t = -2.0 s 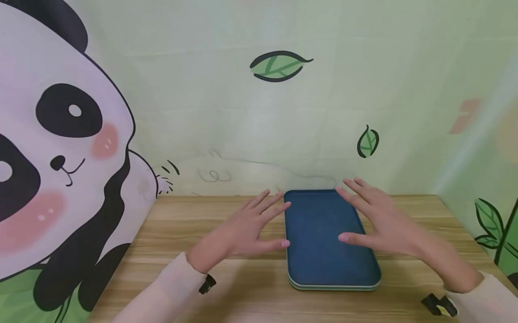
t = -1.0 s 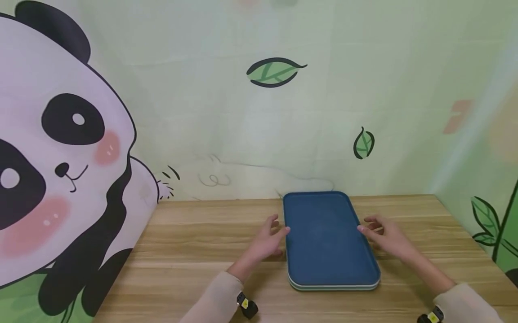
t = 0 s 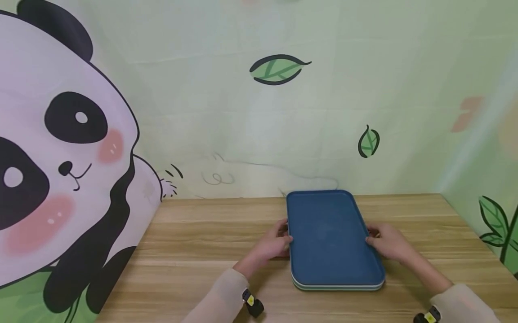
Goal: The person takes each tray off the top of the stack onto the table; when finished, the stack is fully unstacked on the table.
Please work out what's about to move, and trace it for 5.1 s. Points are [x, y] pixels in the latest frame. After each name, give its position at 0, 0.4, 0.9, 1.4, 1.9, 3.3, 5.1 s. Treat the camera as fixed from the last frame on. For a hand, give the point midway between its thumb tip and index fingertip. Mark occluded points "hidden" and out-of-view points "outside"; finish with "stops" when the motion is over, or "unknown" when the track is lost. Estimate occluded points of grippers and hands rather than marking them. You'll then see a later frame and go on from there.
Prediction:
dark blue tray: [331, 236] [333, 231] [337, 231] [357, 228] hidden [411, 236] [417, 238]
right hand: [354, 227] [357, 218] [363, 219] [380, 216] unknown

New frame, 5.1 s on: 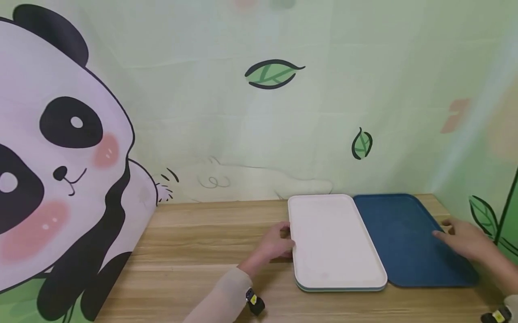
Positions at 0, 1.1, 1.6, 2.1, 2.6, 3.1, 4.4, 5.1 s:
white tray: [333, 240] [333, 240] [333, 240] [333, 239] [328, 236] [315, 234] [252, 241] [256, 243]
left hand: [289, 228] [289, 231] [290, 233] [288, 232] [286, 225] [274, 223] [219, 230] [220, 239]
right hand: [418, 219] [352, 228] stops

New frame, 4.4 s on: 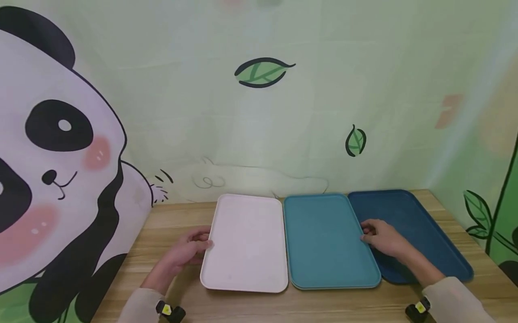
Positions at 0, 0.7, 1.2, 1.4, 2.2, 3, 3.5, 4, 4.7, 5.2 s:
teal tray: [328, 240] [328, 240] [328, 240] [328, 240] [328, 240] [328, 239] [321, 235] [298, 231] [220, 230] [186, 235]
left hand: [214, 230] [216, 239] [225, 231] [249, 227] [284, 232] [282, 232] [280, 223] [258, 217] [187, 224] [155, 231]

